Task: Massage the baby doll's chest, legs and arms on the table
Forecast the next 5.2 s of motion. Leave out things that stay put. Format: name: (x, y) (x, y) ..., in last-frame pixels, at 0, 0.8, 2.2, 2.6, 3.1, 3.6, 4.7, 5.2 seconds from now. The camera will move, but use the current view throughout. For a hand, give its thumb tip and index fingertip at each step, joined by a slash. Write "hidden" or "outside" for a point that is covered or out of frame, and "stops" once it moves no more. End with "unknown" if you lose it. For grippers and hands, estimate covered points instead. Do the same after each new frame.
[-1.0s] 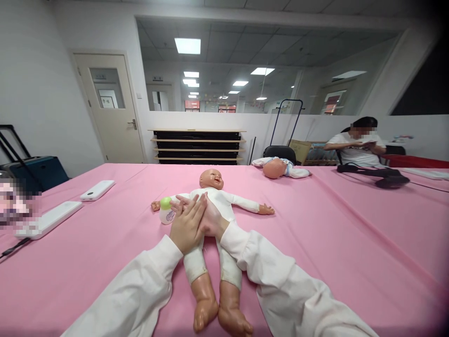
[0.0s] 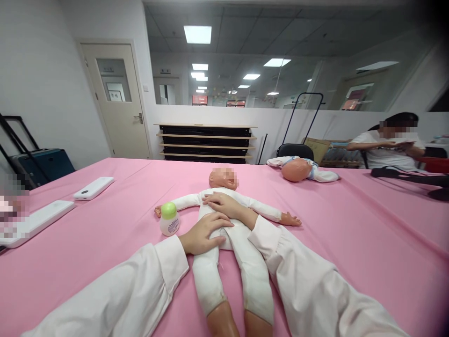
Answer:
left hand: (227, 236)/(234, 227) (227, 223)/(236, 226) (216, 218)/(227, 219) (220, 224)/(233, 225) (214, 214)/(221, 208) (221, 222)/(233, 221) (221, 219)/(231, 215) (214, 222)/(222, 226)
right hand: (207, 202)/(200, 203) (214, 205)/(205, 205) (227, 199)/(220, 201) (219, 203)/(207, 205) (229, 197)/(222, 198) (219, 201)/(208, 201) (223, 196)/(212, 192) (223, 203)/(212, 205)

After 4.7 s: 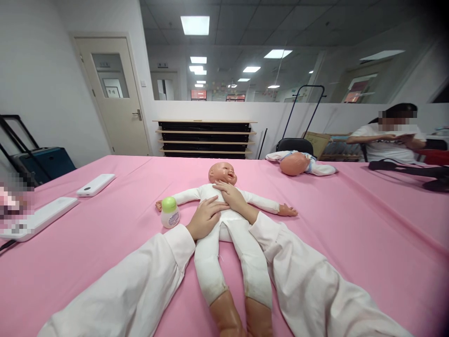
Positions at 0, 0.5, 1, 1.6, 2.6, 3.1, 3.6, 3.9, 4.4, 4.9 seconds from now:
left hand: (219, 212)/(229, 208) (212, 214)/(221, 218) (216, 210)/(224, 205) (225, 209)/(231, 204) (200, 193)/(200, 187) (189, 194)/(185, 183) (191, 201)/(194, 189) (191, 204)/(195, 195) (212, 262)/(226, 255) (220, 276)/(232, 269)
right hand: (222, 190)/(211, 187) (222, 197)/(210, 199) (224, 193)/(213, 191) (215, 191)/(204, 193) (228, 192)/(219, 188) (243, 196)/(244, 189) (248, 201)/(250, 194) (265, 210)/(264, 197) (258, 256)/(242, 229) (247, 274)/(233, 258)

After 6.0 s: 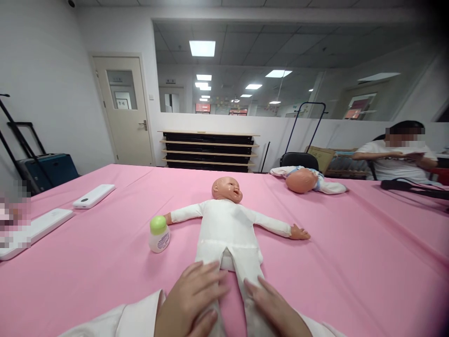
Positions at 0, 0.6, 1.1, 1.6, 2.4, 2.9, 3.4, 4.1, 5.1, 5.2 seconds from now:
left hand: (219, 317)/(230, 291) outside (225, 328)/(234, 314) outside/(237, 318) outside unknown

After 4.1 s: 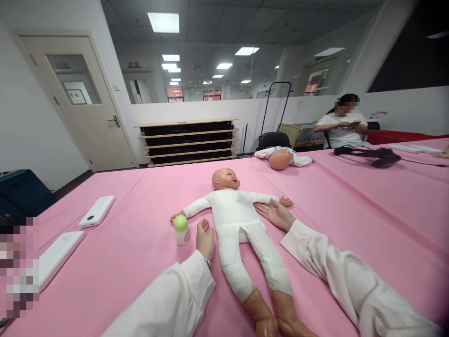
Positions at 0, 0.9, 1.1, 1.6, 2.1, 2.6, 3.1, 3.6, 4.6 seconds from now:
left hand: (212, 230)/(207, 218) (197, 201)/(195, 200) (192, 202)/(186, 202) (208, 189)/(200, 181) (211, 190)/(206, 185) (212, 194)/(196, 182) (210, 228)/(212, 215) (209, 216)/(200, 205) (213, 186)/(211, 183)
right hand: (268, 200)/(257, 199) (276, 200)/(271, 197) (276, 201)/(272, 197) (246, 176)/(252, 168) (240, 183)/(238, 176) (250, 190)/(260, 175) unknown

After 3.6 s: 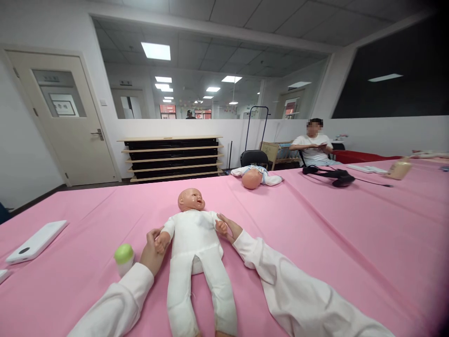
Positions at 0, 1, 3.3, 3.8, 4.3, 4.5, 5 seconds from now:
left hand: (165, 241)/(158, 229) (180, 207)/(179, 202) unknown
right hand: (217, 218)/(215, 220) (212, 200)/(214, 195) (221, 221)/(219, 222) (220, 226)/(220, 227) (219, 222)/(220, 224) (217, 215)/(224, 201) (216, 201)/(214, 198)

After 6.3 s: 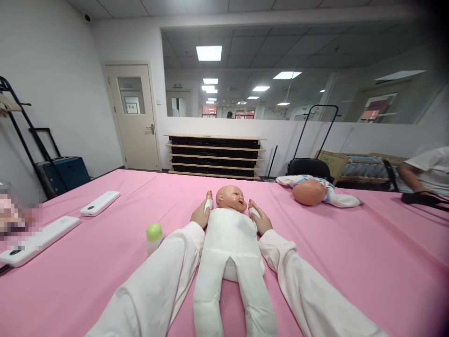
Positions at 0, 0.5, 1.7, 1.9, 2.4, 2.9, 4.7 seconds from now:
left hand: (208, 208)/(209, 197) (208, 208)/(208, 197) (208, 208)/(208, 198) (208, 208)/(205, 196) (199, 240)/(201, 228) (200, 225)/(192, 212) (198, 239)/(200, 227)
right hand: (252, 213)/(251, 200) (252, 213)/(251, 200) (252, 213)/(251, 201) (253, 210)/(255, 198) (265, 247)/(260, 240) (263, 238)/(262, 221) (257, 238)/(258, 242)

